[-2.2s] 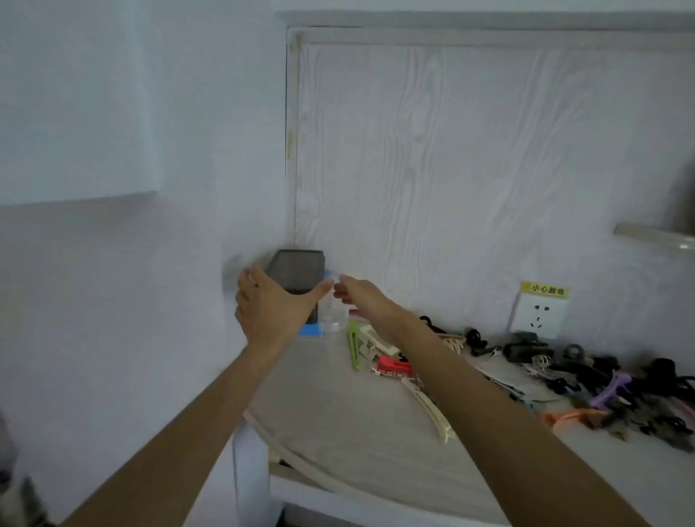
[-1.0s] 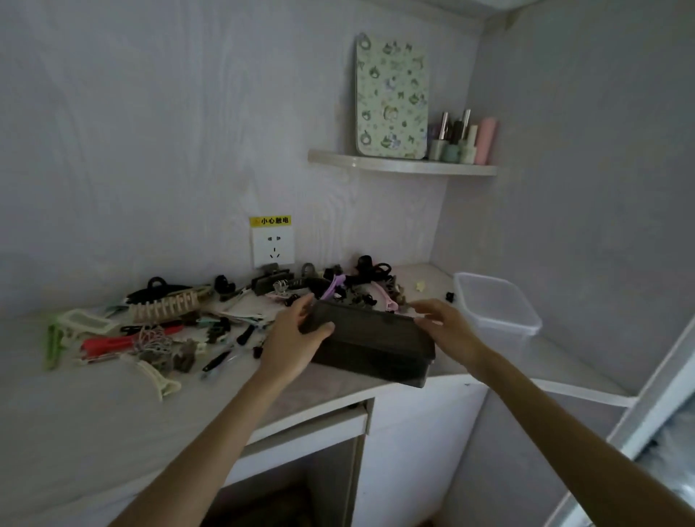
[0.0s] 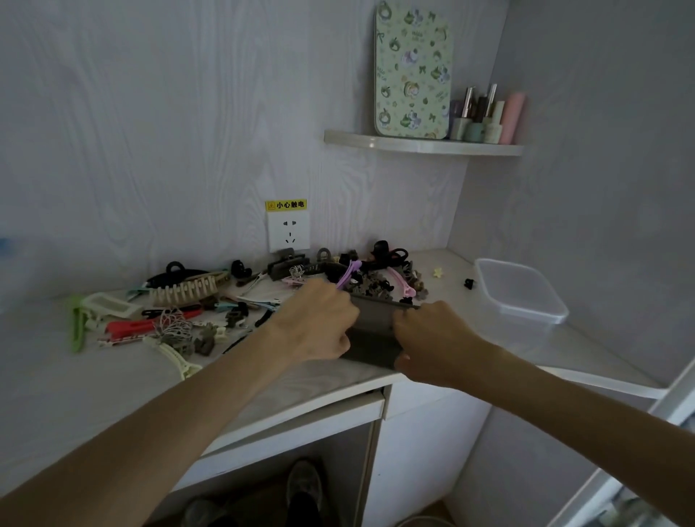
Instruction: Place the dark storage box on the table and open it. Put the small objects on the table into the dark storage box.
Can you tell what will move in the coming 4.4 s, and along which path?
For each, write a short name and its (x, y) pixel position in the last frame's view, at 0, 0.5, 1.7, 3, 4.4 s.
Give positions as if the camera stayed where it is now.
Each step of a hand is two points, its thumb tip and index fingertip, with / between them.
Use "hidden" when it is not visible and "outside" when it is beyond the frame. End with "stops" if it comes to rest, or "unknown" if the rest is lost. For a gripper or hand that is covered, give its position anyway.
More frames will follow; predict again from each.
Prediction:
dark translucent storage box: (375, 329) (387, 327) (419, 289) (392, 271) (392, 271)
left hand: (343, 320)/(331, 320) (345, 338)/(335, 285) (370, 302)/(367, 267) (306, 282)/(300, 273) (341, 295)/(347, 280)
right hand: (391, 341)/(395, 328) (417, 310)/(409, 297) (432, 271)/(427, 260) (309, 269)/(308, 262) (351, 285)/(349, 277)

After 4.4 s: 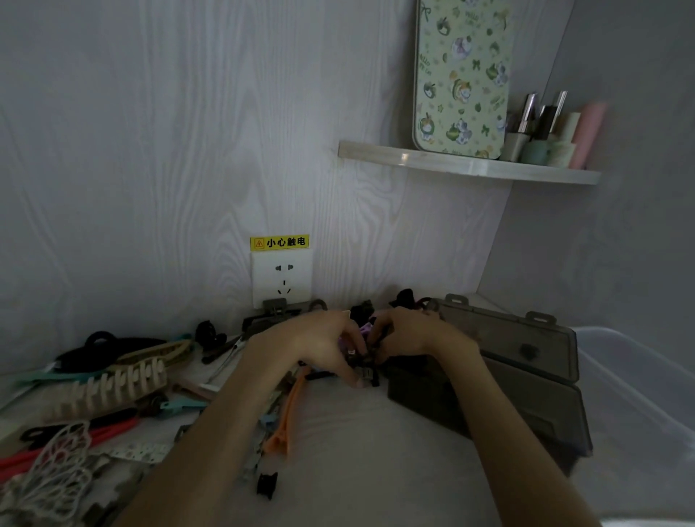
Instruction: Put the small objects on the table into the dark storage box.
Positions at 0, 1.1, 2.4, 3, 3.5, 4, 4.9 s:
long purple hair clip: (364, 328) hidden (373, 330) (348, 339) (349, 338) (347, 341) (341, 346)
left hand: (362, 382)/(367, 352) (388, 321)/(399, 299) (387, 361)/(384, 347) (317, 339)/(342, 336) (341, 348)/(352, 341) (411, 312)/(413, 305) (141, 487)/(155, 439)
right hand: (371, 358)/(366, 343) (447, 321)/(431, 311) (415, 329)/(424, 330) (390, 327)/(380, 322) (358, 333)/(352, 332) (437, 306)/(446, 321) (254, 427)/(274, 398)

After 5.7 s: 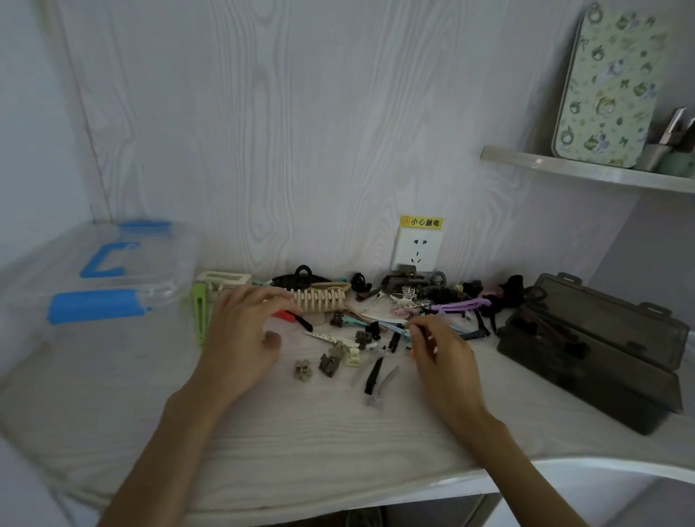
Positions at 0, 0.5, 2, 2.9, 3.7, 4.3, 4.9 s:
long red hair clip: (282, 315) (252, 303) stops
left hand: (275, 335)/(301, 312) (345, 366)/(342, 340) (445, 313)/(449, 303) (344, 337)/(345, 334) (312, 340)/(304, 323) (329, 319)/(333, 301) (544, 323)/(548, 302)
right hand: (414, 327)/(405, 322) (351, 333)/(346, 326) (518, 320)/(505, 311) (403, 316)/(405, 308) (316, 313)/(316, 304) (404, 295)/(403, 282) (581, 325)/(572, 314)

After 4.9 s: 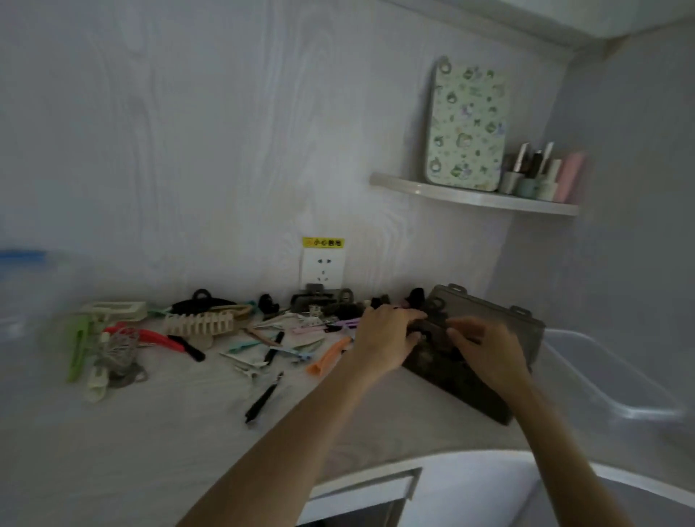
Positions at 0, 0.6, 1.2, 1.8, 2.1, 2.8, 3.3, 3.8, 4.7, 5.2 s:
dark translucent storage box: (475, 353) (475, 353) (475, 353) (475, 353) (475, 353) (475, 353) (475, 353) (456, 343) (421, 365) (421, 365)
large beige claw clip: (199, 324) (199, 324) (199, 324) (210, 313) (195, 318) (158, 331) stops
silver butterfly hair clip: (122, 348) (117, 350) (183, 361) (176, 358) stops
long cream hair clip: (99, 375) (125, 375) (152, 374) hidden hidden (100, 410) stops
small black claw clip: (267, 304) (267, 304) (267, 304) (267, 304) (267, 304) (251, 326) (362, 308) hidden hidden hidden
left hand: (420, 330)/(425, 310) (124, 369)/(103, 343) (174, 352)/(175, 342) (179, 316)/(194, 304) (222, 319)/(235, 303) (172, 296)/(186, 289) (257, 289)/(264, 292) (376, 307)/(380, 314) (384, 290)/(385, 295) (447, 338)/(437, 329)
right hand: (449, 329)/(444, 320) (220, 356)/(240, 321) (218, 358)/(230, 343) (300, 341)/(287, 322) (300, 357)/(298, 339) (246, 322)/(240, 316) (352, 299)/(352, 296) (465, 308)/(454, 306) (506, 340)/(503, 338) (456, 340)/(450, 327)

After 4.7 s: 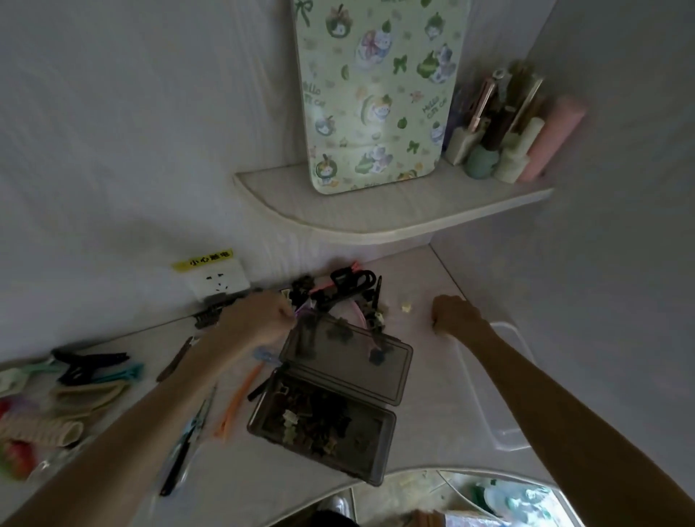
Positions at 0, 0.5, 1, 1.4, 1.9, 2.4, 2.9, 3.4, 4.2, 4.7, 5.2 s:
dark translucent storage box: (331, 400) (331, 400) (331, 400) (331, 400) (331, 400) (306, 415) (227, 420) stops
small cream flower clip: (406, 306) (406, 306) (406, 306) (406, 306) (406, 306) (406, 306) (406, 306) (406, 306) (406, 306) (406, 306) (381, 303)
left hand: (293, 315)/(293, 325) (375, 328)/(369, 309) (338, 323)/(336, 313) (341, 302)/(341, 286) (310, 422)/(318, 403) (315, 335)/(330, 317) (335, 348)/(341, 336) (365, 347)/(360, 337) (358, 349)/(359, 341) (232, 444)/(242, 424) (258, 395)/(267, 376)
right hand: (439, 321)/(439, 311) (387, 324)/(385, 301) (364, 319)/(369, 306) (383, 309)/(386, 306) (326, 433)/(323, 411) (363, 370)/(355, 356) (371, 353)/(383, 333) (396, 353)/(401, 347) (374, 338)/(379, 329) (261, 421)/(249, 389) (373, 318)/(375, 292)

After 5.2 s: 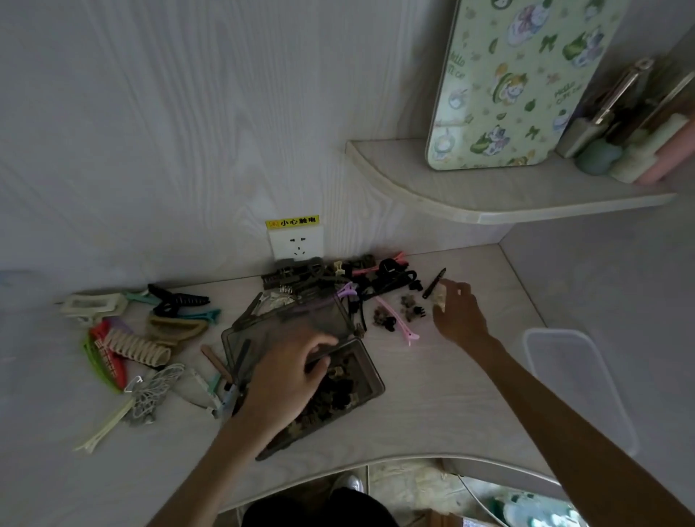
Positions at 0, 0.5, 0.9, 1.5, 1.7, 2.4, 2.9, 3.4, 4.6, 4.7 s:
small cream flower clip: (439, 296) (435, 326) (423, 317) (330, 391) stops
left hand: (333, 354)/(342, 339) (386, 318)/(392, 301) (386, 309)/(385, 308) (342, 335)/(354, 331) (373, 309)/(384, 297) (398, 327)/(394, 314) (308, 384)/(322, 355) (369, 327)/(373, 310) (357, 289)/(362, 281) (358, 295)/(360, 283)
right hand: (438, 306)/(441, 282) (429, 328)/(430, 324) (416, 321)/(420, 317) (426, 321)/(415, 310) (412, 323)/(404, 287) (424, 321)/(429, 317) (353, 381)/(335, 353) (432, 349)/(412, 315) (417, 282)/(414, 259) (407, 293)/(415, 275)

